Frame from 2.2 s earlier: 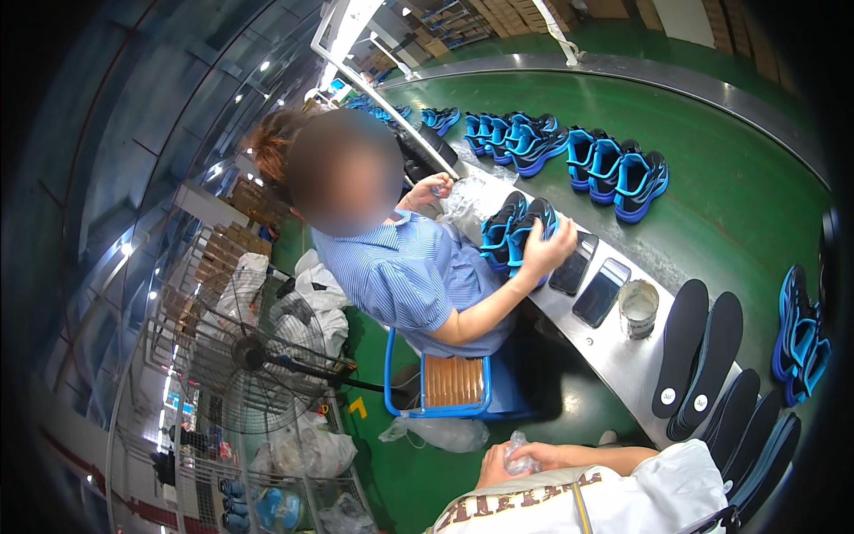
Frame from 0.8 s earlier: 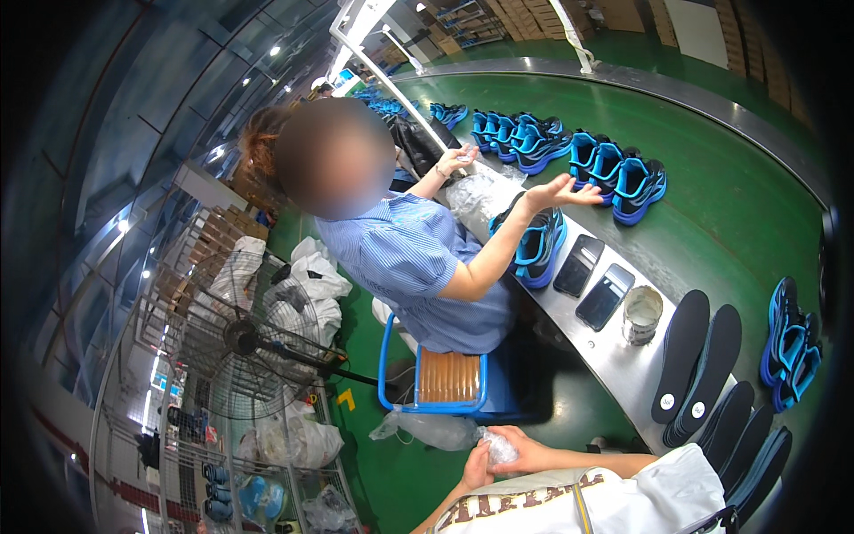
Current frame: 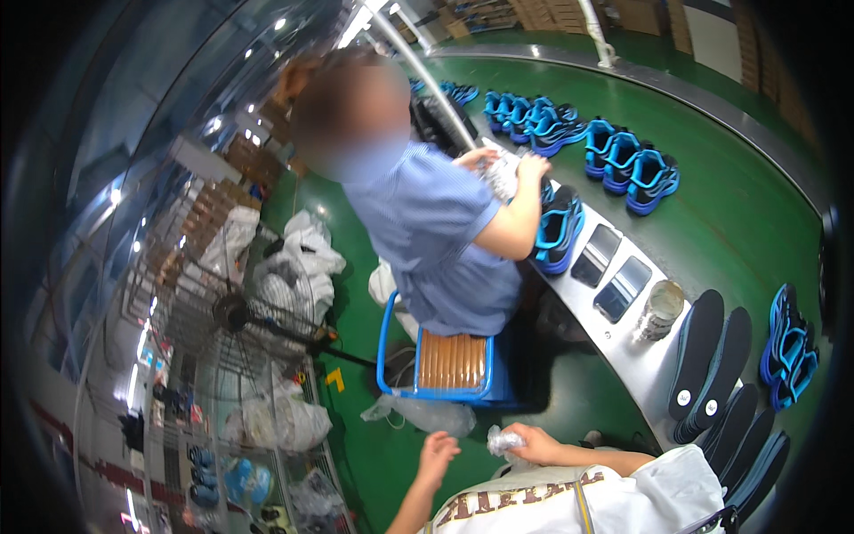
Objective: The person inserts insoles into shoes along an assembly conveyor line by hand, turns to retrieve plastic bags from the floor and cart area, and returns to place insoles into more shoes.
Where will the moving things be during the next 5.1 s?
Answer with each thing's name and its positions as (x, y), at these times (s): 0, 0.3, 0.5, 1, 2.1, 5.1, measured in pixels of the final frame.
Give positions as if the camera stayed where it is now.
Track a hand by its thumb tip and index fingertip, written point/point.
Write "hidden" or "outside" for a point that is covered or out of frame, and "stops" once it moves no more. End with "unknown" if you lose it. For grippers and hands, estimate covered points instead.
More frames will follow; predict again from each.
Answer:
crumpled clear plastic wad: (503, 442) (476, 449) (458, 467) (464, 506) hidden hidden
translucent plastic bag: (430, 414) (430, 414) (430, 414) (430, 414) (384, 463) hidden
left hand: (454, 443)/(446, 434) (387, 448)/(388, 449) (381, 439)/(380, 445) (386, 415)/(371, 404) (324, 477)/(342, 475) (88, 214)/(77, 194)
right hand: (506, 450)/(502, 433) (478, 458)/(478, 445) (456, 473)/(459, 461) (457, 514)/(469, 502) (411, 465)/(415, 462) (678, 404)/(700, 367)

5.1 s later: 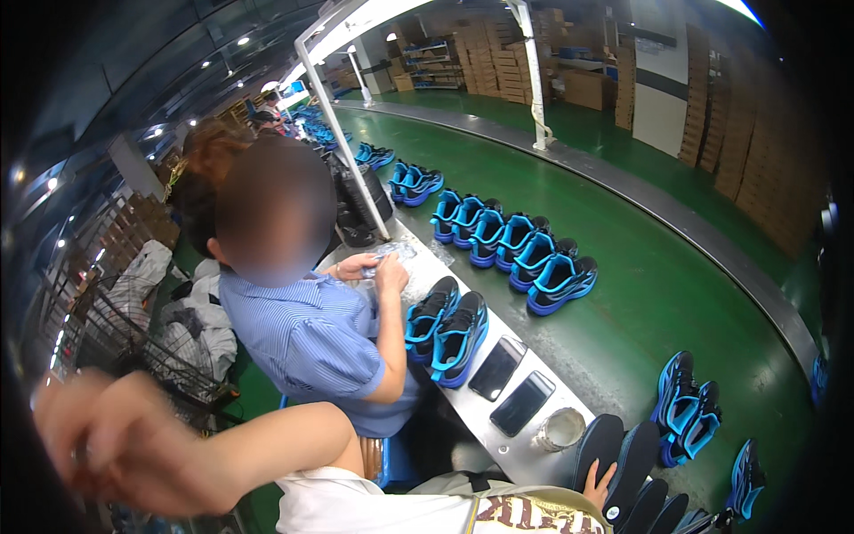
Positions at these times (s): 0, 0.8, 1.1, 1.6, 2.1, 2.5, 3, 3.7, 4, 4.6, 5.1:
black and blue sneaker: (674, 394) (674, 394) (674, 394) (673, 387) (666, 374) (663, 372) (665, 370) (670, 377) (665, 381) (672, 369) (677, 368)
black insole with blue underside: (596, 457) (596, 457) (596, 457) (641, 467) (676, 401) (665, 387) (666, 392) (666, 406) (667, 402) (670, 392) (683, 383)
right hand: (576, 492)/(597, 462) (566, 505)/(605, 480) (569, 504)/(604, 485) (630, 505)/(649, 492) (681, 419)/(680, 423) (657, 399)/(662, 398) (654, 403)/(653, 404) (650, 425)/(649, 418) (638, 399)/(642, 390) (647, 418)/(654, 434) (643, 454)/(649, 448)

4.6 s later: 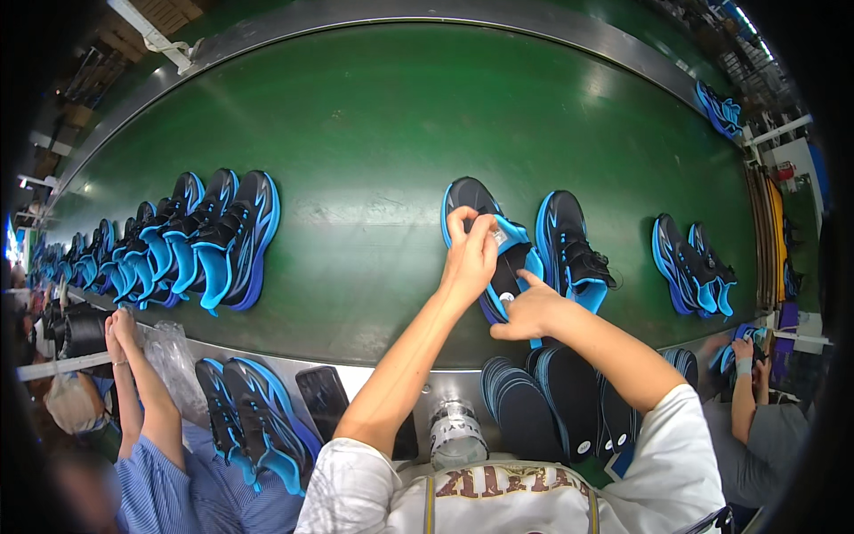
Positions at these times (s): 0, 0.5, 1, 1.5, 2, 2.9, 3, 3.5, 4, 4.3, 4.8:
black and blue sneaker: (487, 247) (493, 260) (502, 266) (476, 251) (496, 262) stops
black insole with blue underside: (571, 403) (571, 403) (571, 403) (587, 406) (656, 402) (596, 294) (595, 290) (583, 276) (574, 281) (571, 280) (583, 291)
left hand: (488, 236)/(492, 216) (496, 298)/(492, 278) (430, 214)/(423, 213) (490, 288)/(487, 277) (579, 293)/(594, 246) (587, 240)/(568, 237) (585, 237)/(568, 236) (579, 241)/(565, 253) (577, 245)/(564, 255) (579, 243)/(565, 249) (593, 265)/(587, 246)
right hand: (495, 326)/(521, 316) (523, 376)/(526, 367) (564, 406)/(592, 369) (572, 440)/(593, 413) (646, 418)/(648, 407) (586, 313)/(597, 299) (589, 321)/(595, 311) (574, 292)/(577, 286) (568, 299)/(569, 292) (573, 308)/(567, 301) (541, 266)/(536, 250)

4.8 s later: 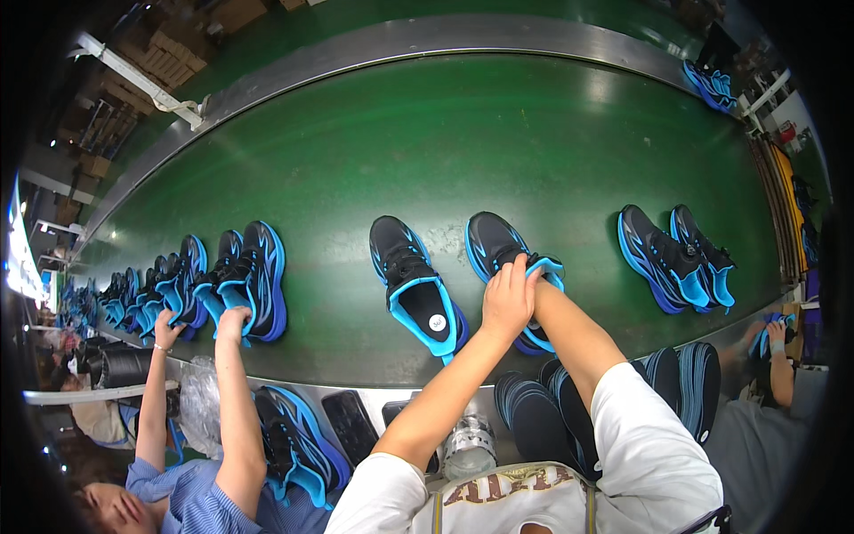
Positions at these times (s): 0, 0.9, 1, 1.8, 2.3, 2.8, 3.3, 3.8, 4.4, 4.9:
black and blue sneaker: (416, 284) (416, 284) (416, 284) (411, 289) (508, 274) (518, 271) stops
black and blue sneaker: (514, 276) (521, 289) (523, 293) (514, 277) (567, 275) stops
black and blue sneaker: (660, 259) (660, 259) (660, 259) (660, 259) (660, 259) (656, 260) (632, 279) (615, 264) (617, 277) (626, 268)
black insole with blue underside: (426, 307) (426, 307) (426, 307) (412, 299) (519, 289) (523, 298) stops
black insole with blue underside: (527, 301) (541, 324) (541, 324) (526, 298) (579, 292) stops
black insole with blue underside: (532, 425) (532, 425) (532, 425) (532, 425) (532, 425) (532, 425) (532, 425) (603, 415) (628, 290) (626, 282)
left hand: (529, 274)/(520, 255) (519, 314)/(515, 302) (517, 325)/(515, 318) (427, 308)/(377, 288) (515, 294)/(479, 263) (531, 447)/(528, 442) (533, 449)/(535, 442) (632, 269)/(643, 236) (630, 232)/(612, 245) (636, 242)/(620, 234)
right hand: (500, 282)/(496, 267) (551, 380)/(558, 376) (552, 385)/(558, 380) (520, 340)/(521, 315) (561, 313)/(572, 280) (682, 306)/(689, 287) (598, 425)/(611, 408) (634, 453)/(641, 430) (656, 319)/(657, 319) (633, 313)/(639, 305)

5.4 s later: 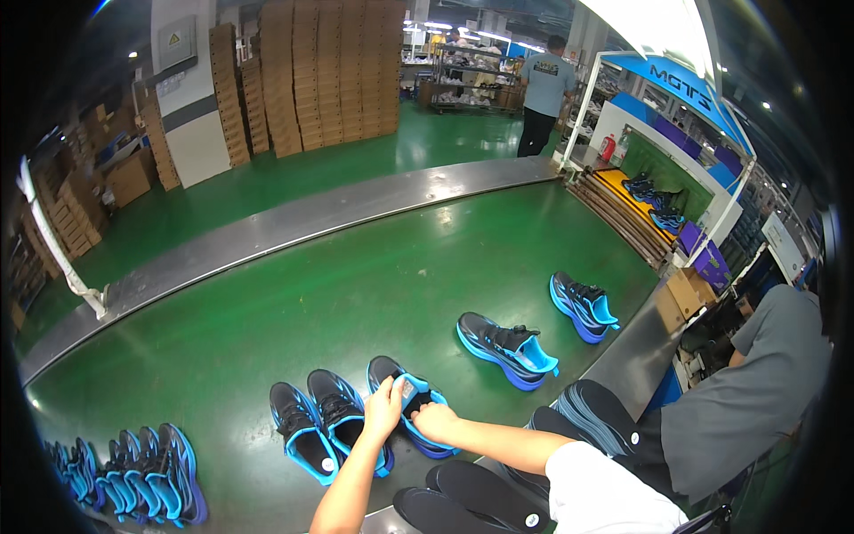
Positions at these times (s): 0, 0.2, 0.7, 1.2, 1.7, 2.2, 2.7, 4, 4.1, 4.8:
black and blue sneaker: (506, 351) (506, 351) (506, 351) (506, 351) (506, 351) (506, 351) (496, 350) (455, 388) stops
black insole with blue underside: hidden hidden hidden hidden hidden hidden hidden (564, 411) (554, 412) (473, 396)
left hand: (401, 382)/(393, 386) (402, 382)/(391, 377) (396, 381)/(388, 377) (408, 385)/(401, 376) (389, 380)/(382, 368) (398, 394)/(389, 370) (360, 364)/(355, 368) (453, 365)/(438, 357) (453, 363)/(439, 361) (463, 358)/(451, 362)
right hand: (419, 424)/(422, 422) (423, 428)/(430, 424) (415, 426)/(401, 413) (396, 409)/(389, 403) (426, 448)/(427, 436) (412, 448)/(413, 439) (520, 376)/(521, 357) (571, 422)/(569, 422) (561, 409)/(560, 410) (485, 408)/(487, 402)

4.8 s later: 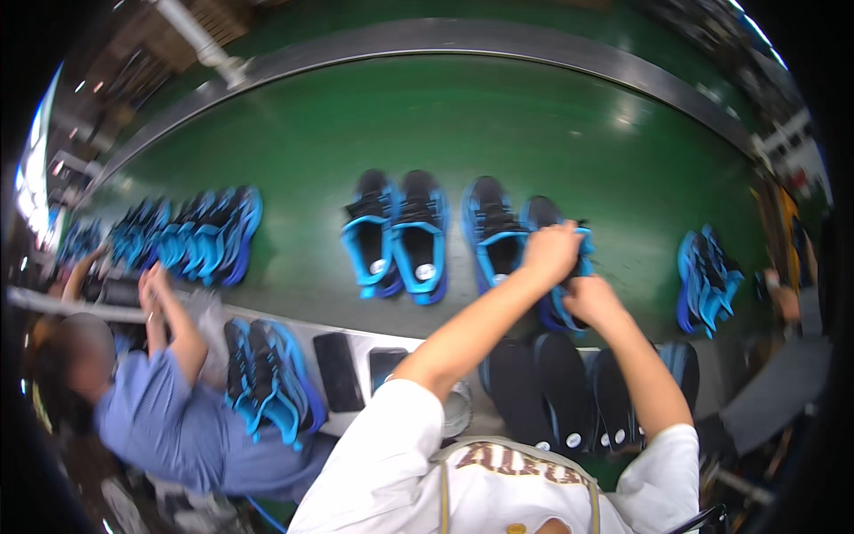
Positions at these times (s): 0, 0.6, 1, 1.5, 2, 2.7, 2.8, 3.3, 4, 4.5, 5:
black and blue sneaker: (558, 260) (564, 254) (558, 258) (553, 256) (543, 254) (538, 238) stops
black and blue sneaker: (697, 283) (697, 283) (697, 283) (697, 283) (697, 283) (667, 267) (634, 256) (626, 254) (620, 255) stops
black insole with blue underside: (567, 278) (569, 268) (570, 263) (571, 266) (574, 251) stops
black insole with blue underside: (516, 395) (516, 395) (516, 395) (516, 395) (516, 395) (516, 395) (516, 395) (554, 393) (694, 293) (632, 255) (627, 261)
left hand: (580, 237)/(566, 234) (582, 231)/(570, 231) (570, 231)/(561, 227) (556, 250)/(564, 225) (544, 240)/(549, 227) (514, 265)/(516, 256) (514, 279)/(522, 278) (546, 264)/(545, 272) (624, 226)/(601, 228) (626, 231)/(610, 232) (625, 231)/(609, 239)
right hand: (568, 300)/(572, 296) (576, 277)/(573, 273) (562, 288)/(563, 285) (558, 307)/(565, 302) (564, 325)/(567, 307) (658, 302)/(663, 296) (632, 303)/(636, 292) (542, 440)/(567, 408) (679, 332)/(680, 332) (616, 275)/(617, 273) (610, 279)/(609, 280)

